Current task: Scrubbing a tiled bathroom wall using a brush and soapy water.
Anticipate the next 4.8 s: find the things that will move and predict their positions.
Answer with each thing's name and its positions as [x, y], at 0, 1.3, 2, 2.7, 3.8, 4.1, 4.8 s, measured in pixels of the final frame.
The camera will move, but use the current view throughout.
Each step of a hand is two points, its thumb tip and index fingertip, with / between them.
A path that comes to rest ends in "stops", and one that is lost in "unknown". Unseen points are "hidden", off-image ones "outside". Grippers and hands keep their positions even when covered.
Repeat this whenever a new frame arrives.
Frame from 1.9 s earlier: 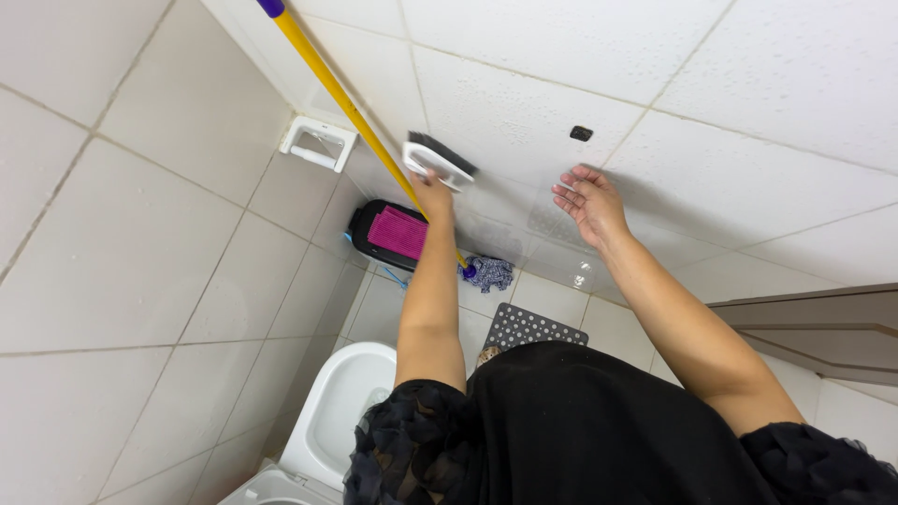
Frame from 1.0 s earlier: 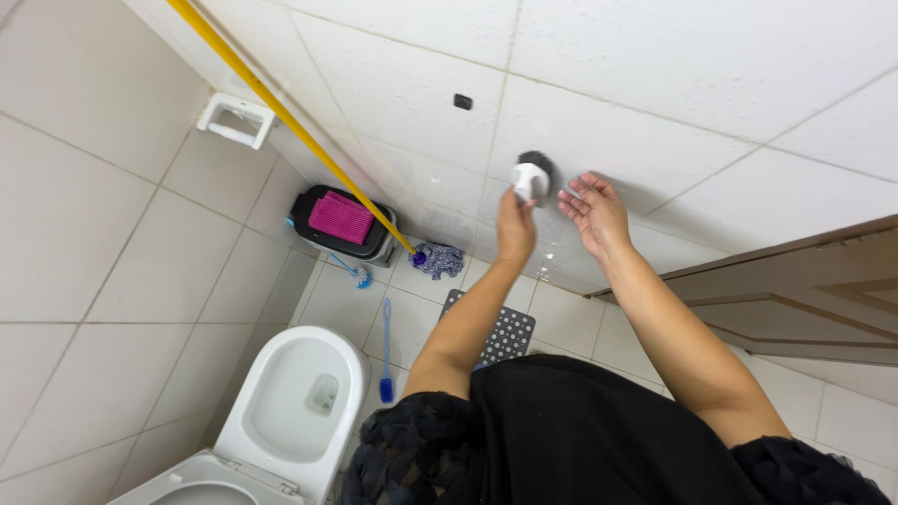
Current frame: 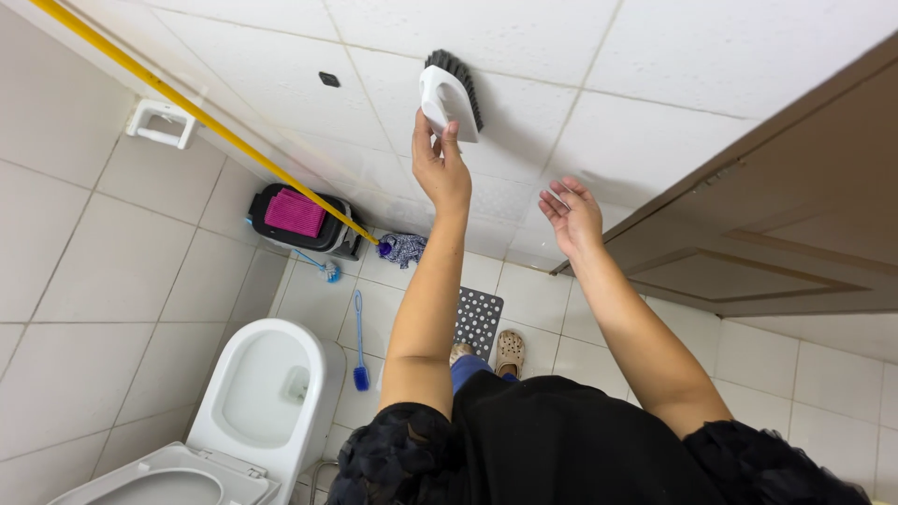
white scrub brush with dark bristles: [450, 97] [556, 105] [518, 197] [530, 176] [404, 137] [516, 154] [476, 161]
left hand: [458, 127]/[431, 110] [562, 138]/[555, 126] [526, 213]/[521, 203] [532, 197]/[529, 185] [401, 153]/[402, 145] [512, 181]/[506, 165] [476, 180]/[473, 174]
right hand: [563, 194]/[566, 182] [592, 202]/[593, 190] [558, 211]/[557, 201] [558, 203]/[560, 193] [551, 217]/[552, 208] [548, 222]/[551, 213] [561, 213]/[563, 204]

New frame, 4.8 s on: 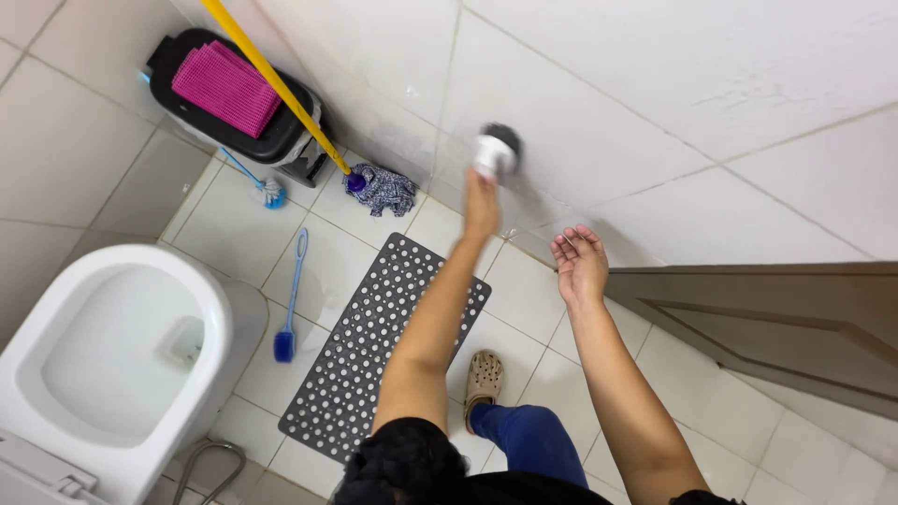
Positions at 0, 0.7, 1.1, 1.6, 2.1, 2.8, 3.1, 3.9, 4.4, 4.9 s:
white scrub brush with dark bristles: [495, 153] [450, 110] [491, 68] [488, 71] [360, 167] [289, 215] [334, 195] [568, 168] [586, 189] [574, 187]
mop with yellow handle: [267, 72] [267, 72] [267, 72] [267, 72] [267, 72] [257, 93] [306, 139] outside outside [882, 259]
left hand: [491, 176]/[488, 166] [437, 124]/[438, 111] [474, 84]/[464, 57] [473, 86]/[468, 66] [368, 174]/[349, 161] [294, 224]/[281, 214] [340, 204]/[322, 193] [567, 185]/[556, 158] [582, 204]/[570, 175] [572, 200]/[562, 178]
right hand: [576, 237]/[581, 228] [583, 228]/[588, 222] [561, 217]/[567, 210] [572, 207]/[576, 202] [429, 125]/[424, 116] [305, 102]/[311, 101] [349, 156]/[356, 151] [676, 176]/[675, 171] [744, 177]/[753, 176] [686, 191]/[693, 187]

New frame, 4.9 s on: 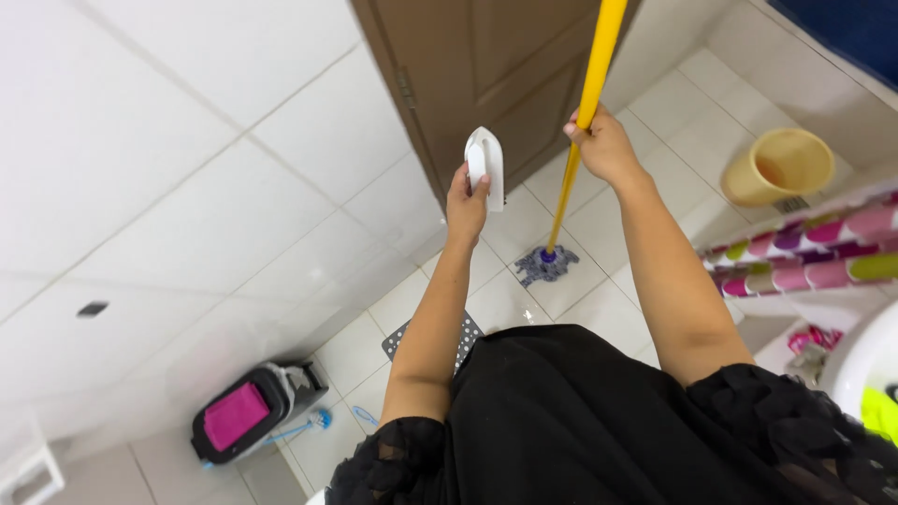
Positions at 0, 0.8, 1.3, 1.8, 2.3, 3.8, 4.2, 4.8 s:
white scrub brush with dark bristles: [485, 167] [502, 153] [531, 162] [552, 138] [612, 122] [466, 57] [371, 41] [278, 95]
mop with yellow handle: [581, 133] [575, 153] [598, 147] [622, 110] [674, 80] [743, 177] hidden hidden
left hand: [486, 179]/[475, 164] [504, 166]/[493, 149] [534, 169]/[522, 152] [554, 144]/[541, 128] [613, 127]/[601, 112] [471, 73]/[458, 68] [366, 56]/[361, 47] [273, 108]/[268, 100]
right hand: [566, 129]/[573, 122] [538, 111]/[546, 102] [560, 140]/[568, 131] [592, 95]/[599, 94] [646, 88]/[651, 87] [504, 101]/[498, 84] [475, 87]/[467, 71] [369, 114]/[363, 100]

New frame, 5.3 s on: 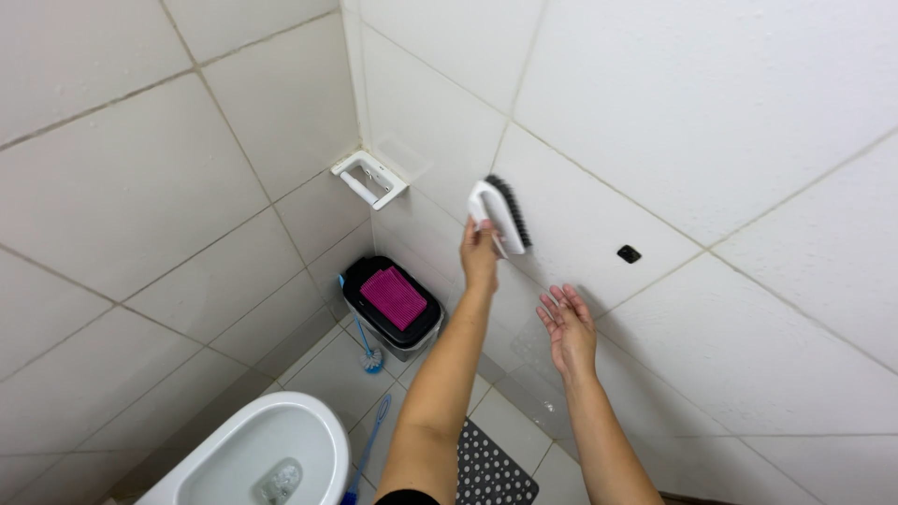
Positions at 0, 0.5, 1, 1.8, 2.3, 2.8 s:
white scrub brush with dark bristles: [500, 216] [435, 215] [433, 222] [382, 170] [421, 168] [469, 231]
left hand: [493, 223]/[486, 212] [426, 212]/[417, 200] [418, 221]/[403, 210] [373, 175]/[355, 155] [407, 172]/[390, 150] [458, 221]/[446, 208]
right hand: [564, 304]/[564, 287] [515, 280]/[515, 264] [485, 272]/[484, 256] [474, 274]/[470, 259] [484, 276]/[483, 264] [513, 279]/[514, 264]

